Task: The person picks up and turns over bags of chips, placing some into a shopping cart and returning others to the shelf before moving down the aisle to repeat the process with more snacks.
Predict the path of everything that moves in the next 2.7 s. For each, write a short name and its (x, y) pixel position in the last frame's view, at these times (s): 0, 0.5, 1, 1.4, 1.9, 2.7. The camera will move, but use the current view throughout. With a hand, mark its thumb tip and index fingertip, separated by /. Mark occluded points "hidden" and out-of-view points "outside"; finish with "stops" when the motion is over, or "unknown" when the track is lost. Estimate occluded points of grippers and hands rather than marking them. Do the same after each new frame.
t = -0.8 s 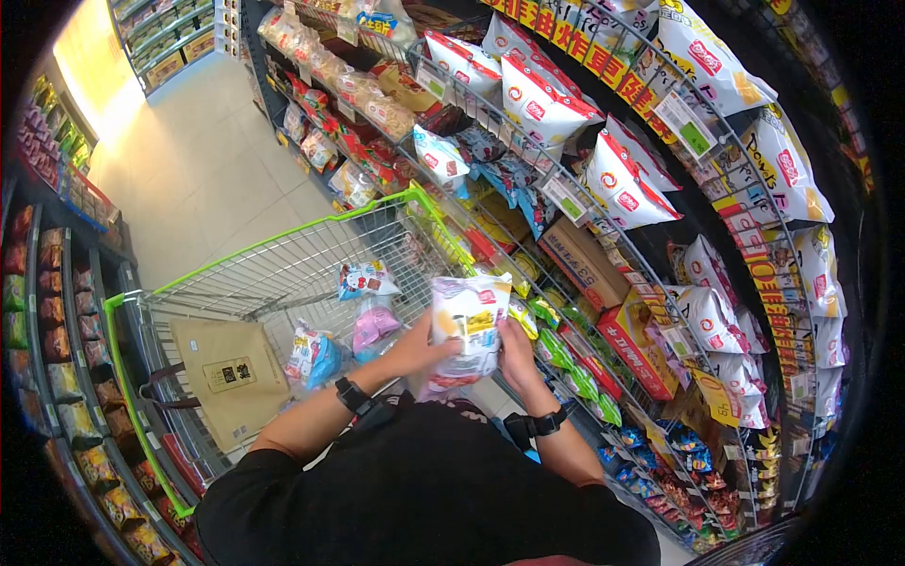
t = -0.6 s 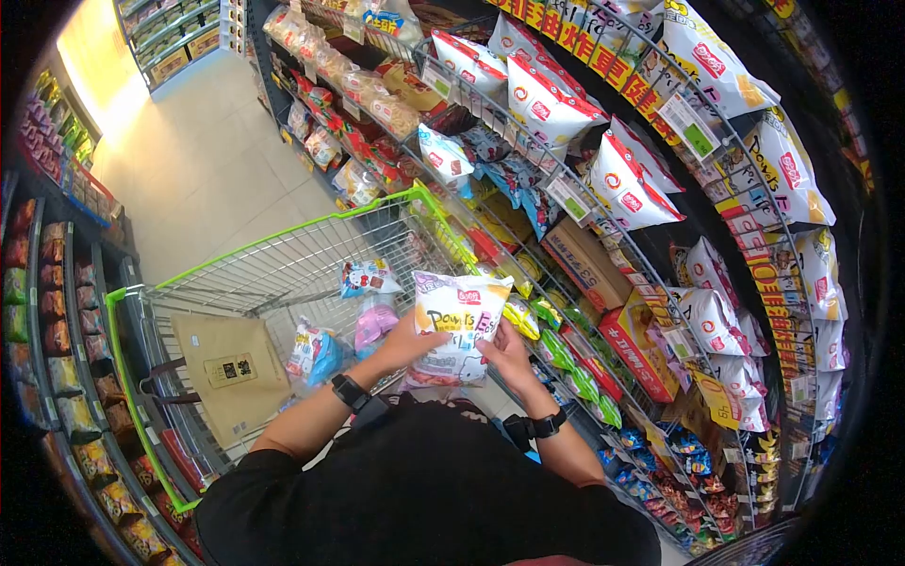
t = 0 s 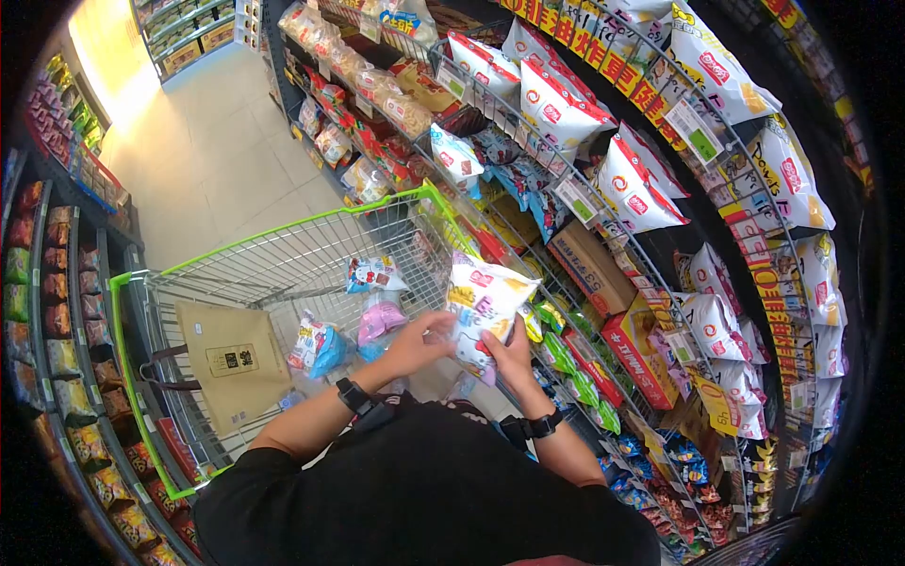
white and purple chip bag: (484, 311) (463, 332) (479, 331) (473, 336) (454, 299) (415, 281)
left hand: (450, 349)/(446, 310) (442, 338)/(445, 317) (459, 338)/(456, 311) (439, 321)/(456, 321) (430, 313)/(433, 304) (407, 299)/(409, 297)
right hand: (482, 332)/(501, 308) (489, 355)/(499, 317) (490, 352)/(502, 321) (507, 334)/(482, 326) (472, 337)/(480, 316) (546, 366)/(543, 355)

